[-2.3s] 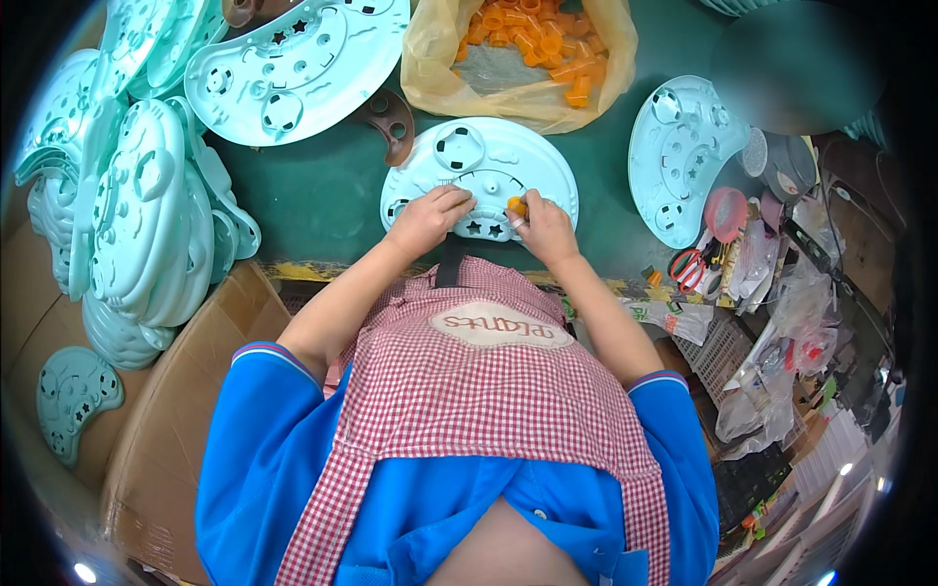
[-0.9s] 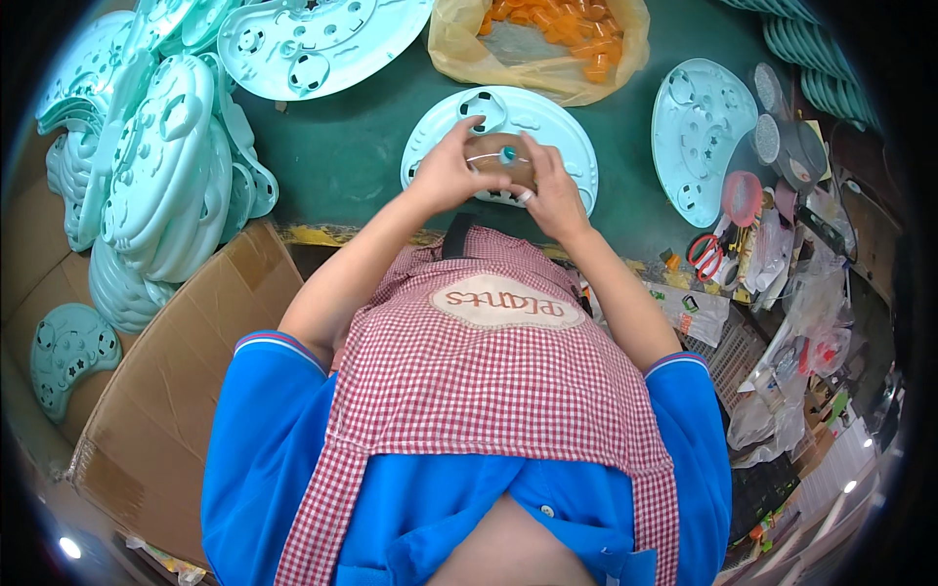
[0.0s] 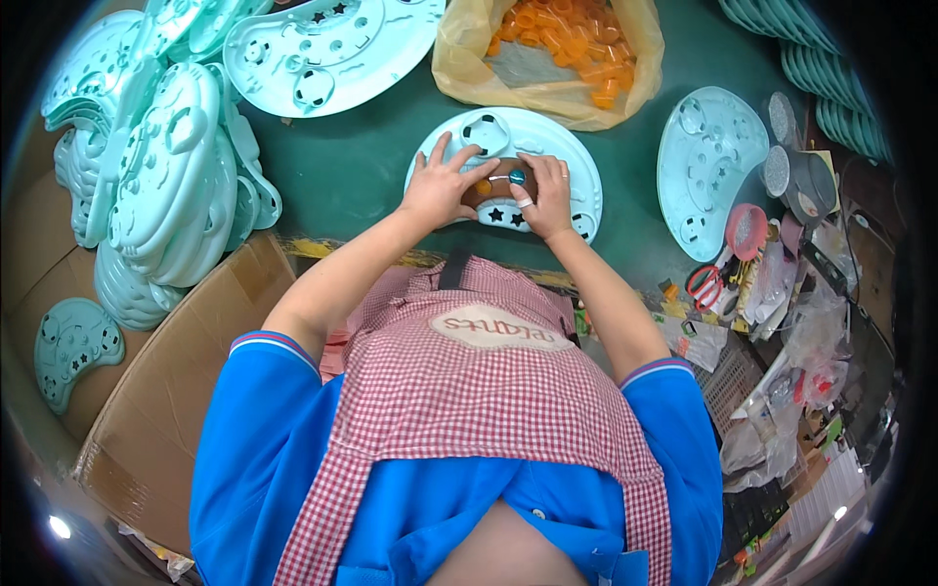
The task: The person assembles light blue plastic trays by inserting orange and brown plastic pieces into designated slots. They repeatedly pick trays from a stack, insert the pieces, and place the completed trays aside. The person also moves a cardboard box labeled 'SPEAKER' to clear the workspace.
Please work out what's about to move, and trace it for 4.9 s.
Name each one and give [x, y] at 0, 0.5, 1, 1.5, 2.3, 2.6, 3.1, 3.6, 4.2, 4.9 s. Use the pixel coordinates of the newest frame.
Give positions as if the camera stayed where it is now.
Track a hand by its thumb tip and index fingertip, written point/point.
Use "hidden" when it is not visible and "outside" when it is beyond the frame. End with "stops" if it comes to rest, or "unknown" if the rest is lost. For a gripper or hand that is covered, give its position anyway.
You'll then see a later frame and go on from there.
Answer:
light blue plastic tray: [504, 167] [649, 149] [737, 182] stops
light blue plastic tray: [334, 48] [334, 48] [429, 165] [483, 169] [478, 152] [473, 159] [474, 156] stops
brown curved plastic cover: [498, 180] [612, 162] hidden hidden hidden hidden hidden hidden hidden hidden
brown curved plastic cover: hidden hidden [375, 37] [375, 37] [375, 37] [375, 37] [395, 46] [371, 100] [415, 118] [471, 170]
orange plastic button: [482, 186] [579, 122] hidden hidden hidden hidden hidden hidden hidden hidden
orange plastic button: hidden hidden hidden [568, 72] [507, 182] [504, 185] [504, 185] hidden hidden hidden
teal plastic button: [516, 176] [613, 157] hidden hidden hidden hidden hidden hidden hidden hidden
teal plastic button: hidden hidden hidden hidden hidden hidden [517, 112] [482, 158] [482, 160] hidden
left hand: [467, 216]/[498, 161] [420, 146]/[407, 99] [414, 120]/[441, 83] [487, 55]/[489, 51] [456, 181]/[455, 163] [454, 177]/[455, 144] [410, 96]/[398, 75] [366, 114]/[359, 95] [396, 122]/[399, 109] [413, 187]/[449, 140]
right hand: [516, 183]/[527, 154] [675, 265]/[681, 236] [651, 154]/[660, 139] [554, 83]/[563, 75] [495, 189]/[514, 180] [536, 34]/[538, 20] [515, 114]/[522, 95] [490, 177]/[481, 152] [476, 174]/[484, 149] [487, 213]/[485, 154]

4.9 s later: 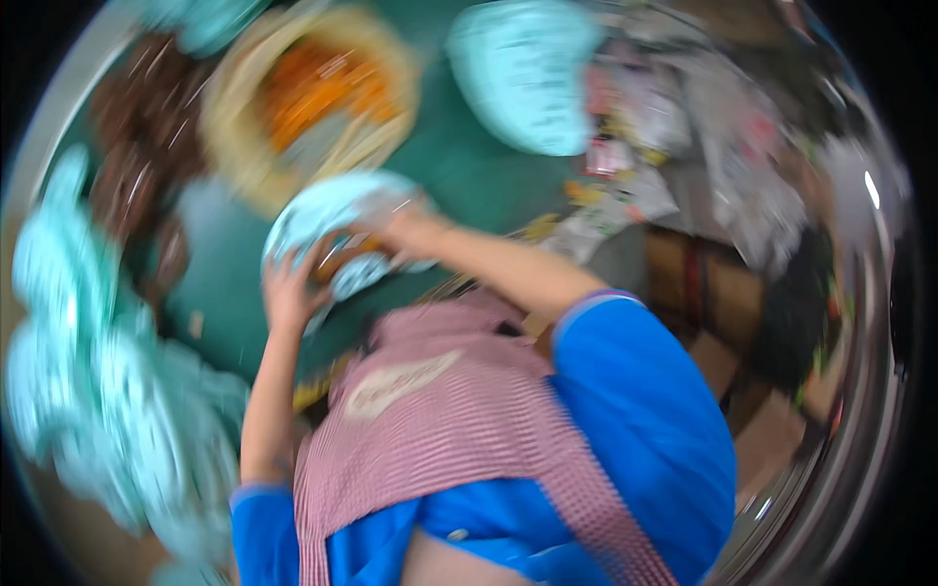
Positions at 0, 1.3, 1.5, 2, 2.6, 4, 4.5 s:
light blue plastic tray: [346, 231] [563, 58] [553, 57] stops
light blue plastic tray: hidden [105, 463] [105, 463] [96, 445] [351, 251] [340, 246] [316, 234]
left hand: [325, 294]/[318, 241] [266, 338]/[244, 323] [159, 391]/[139, 388] [100, 430]/[96, 447] [386, 306]/[374, 281] [379, 273]/[364, 266] [363, 287]/[324, 240]
right hand: [392, 265]/[352, 227] [529, 104]/[525, 85] [503, 109]/[498, 87] [446, 148]/[436, 140] [411, 151]/[419, 164] [400, 242]/[408, 225] [304, 124]/[295, 119]

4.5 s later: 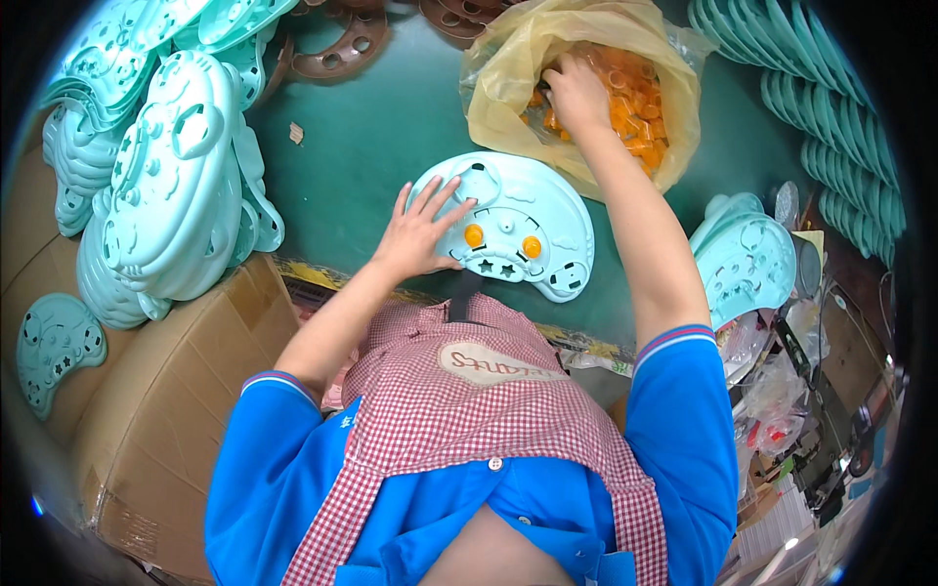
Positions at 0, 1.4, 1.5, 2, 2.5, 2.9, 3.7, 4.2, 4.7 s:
light blue plastic tray: [503, 220] [494, 222] [496, 223] [493, 225] [510, 230] [496, 233] [755, 284] [696, 233] [696, 233]
light blue plastic tray: [169, 157] [169, 157] [169, 157] [169, 157] [169, 157] [169, 157] [151, 102] [508, 224] [490, 220]
brown curved plastic cover: [346, 53] [500, 230] [500, 230] [489, 232] [497, 233] [492, 234] hidden hidden hidden
orange plastic button: hidden hidden hidden hidden hidden hidden hidden [564, 125] [527, 238]
left hand: [456, 256]/[471, 195] [457, 256]/[482, 207] [456, 256]/[484, 207] [455, 264]/[483, 212] [454, 255]/[485, 204] [442, 216]/[395, 185] [145, 145]/[129, 131] [507, 193]/[496, 199] [494, 225]/[497, 204]
right hand: [552, 87]/[550, 75] [532, 272]/[531, 213] [535, 271]/[530, 213] [501, 231]/[509, 208] [515, 226]/[538, 174] [575, 244]/[585, 235] [683, 267]/[698, 251] [563, 131]/[570, 121] [527, 245]/[528, 226]

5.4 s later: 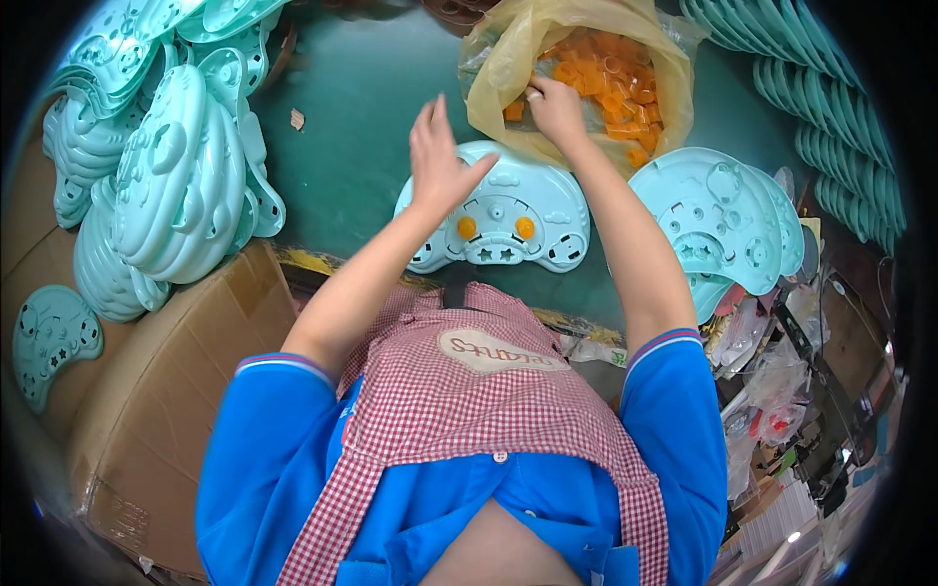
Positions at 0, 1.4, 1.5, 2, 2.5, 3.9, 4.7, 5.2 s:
light blue plastic tray: [495, 209] [495, 209] [495, 209] [495, 209] [489, 200] [483, 207] [703, 198] [684, 200]
light blue plastic tray: hidden hidden hidden hidden hidden hidden [685, 280] [660, 278]
brown curved plastic cover: hidden [388, 114] [386, 118] [482, 223] [496, 211] [487, 213] hidden hidden
teal plastic button: hidden [524, 190] [496, 206] [497, 207] [497, 207] [496, 207] hidden hidden
left hand: [493, 151]/[453, 102] [383, 151]/[391, 114] [378, 153]/[387, 118] [479, 235]/[467, 200] [457, 249]/[477, 197] [462, 246]/[454, 189] [608, 179]/[605, 155] [607, 207]/[609, 164]
right hand: [527, 90]/[524, 82] [512, 192]/[522, 178] [495, 214]/[500, 199] [495, 247]/[514, 191] [539, 252]/[525, 192] [511, 221]/[537, 177] [737, 289]/[748, 288] [719, 237]/[705, 221]

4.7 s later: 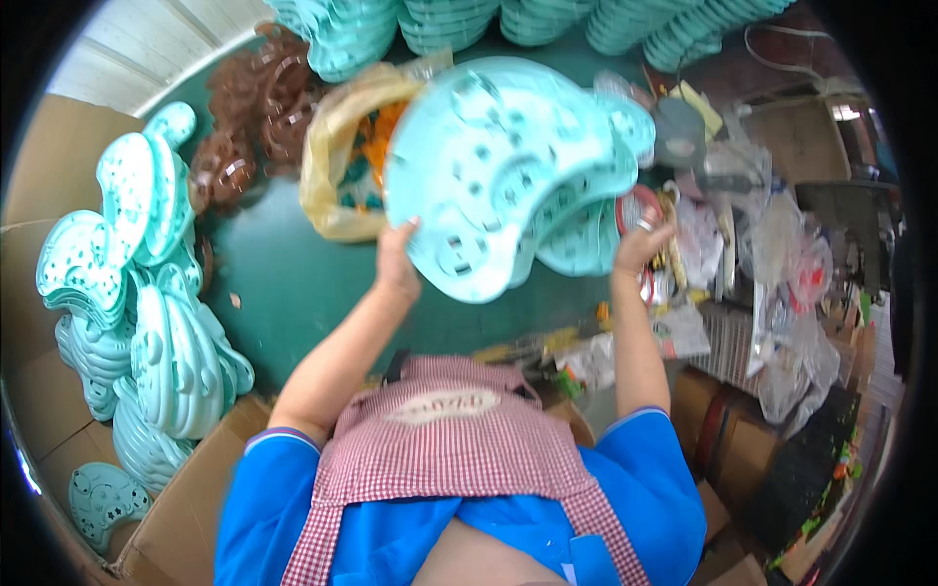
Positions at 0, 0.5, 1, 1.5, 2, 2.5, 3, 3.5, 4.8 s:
light blue plastic tray: [498, 168] [537, 184] [476, 208] [475, 216] [457, 168] hidden hidden hidden hidden
light blue plastic tray: [158, 359] [158, 359] [158, 359] [158, 359] [158, 359] [158, 359] [158, 359] [158, 359] [185, 335]
light blue plastic tray: [579, 242] [576, 260] [470, 272] [457, 278] [424, 252] [424, 252] [440, 234] [517, 111] hidden
left hand: [415, 219]/[419, 205] [474, 239]/[457, 207] [386, 198]/[378, 158] [384, 210]/[380, 179] [338, 205]/[340, 166] [221, 165]/[226, 149] [388, 249]/[374, 230] [334, 131]/[357, 103] [156, 339]/[142, 311]
right hand: [627, 207]/[640, 197] [606, 187]/[590, 185] [506, 308]/[500, 294] [582, 261]/[571, 247] [571, 283]/[553, 256] outside [446, 4]/outside [627, 207]/[614, 190] [426, 260]/[420, 253]

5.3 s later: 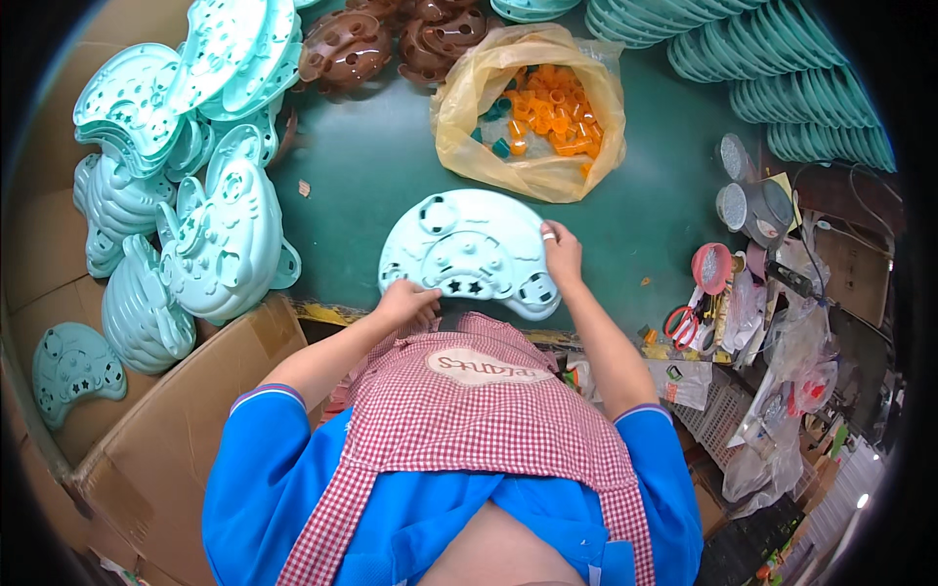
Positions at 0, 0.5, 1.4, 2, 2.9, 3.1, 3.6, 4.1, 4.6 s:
light blue plastic tray: [469, 249] [488, 244] [480, 239] [483, 239] [482, 236] [482, 236] [483, 235] [480, 237] [487, 261]
brown curved plastic cover: hidden hidden hidden hidden [378, 141] [474, 210] [489, 242] [481, 242] [480, 264]
orange plastic button: hidden hidden [470, 250] [469, 250] [467, 250] [467, 250] [467, 250] [467, 250] [455, 262]
orange plastic button: hidden [523, 156] [520, 253] [520, 253] [520, 253] [520, 253] [520, 253] [515, 264] [509, 274]
teal plastic button: [500, 148] [500, 148] [499, 157] [494, 240] [495, 236] [495, 236] [495, 236] [494, 237] [486, 253]
left hand: [438, 291]/[437, 292] [483, 160]/[487, 154] [468, 260]/[479, 243] [470, 272]/[483, 254] [405, 151]/[396, 139] [475, 222]/[478, 205] [458, 275]/[469, 229] [458, 277]/[474, 226] [431, 237]/[392, 227]
right hand: [544, 224]/[545, 219] [520, 161]/[527, 149] [508, 183]/[511, 172] [502, 256]/[497, 241] [511, 255]/[532, 223] [482, 242]/[516, 196] [525, 285]/[518, 229] [492, 240]/[500, 220] [563, 245]/[556, 244]

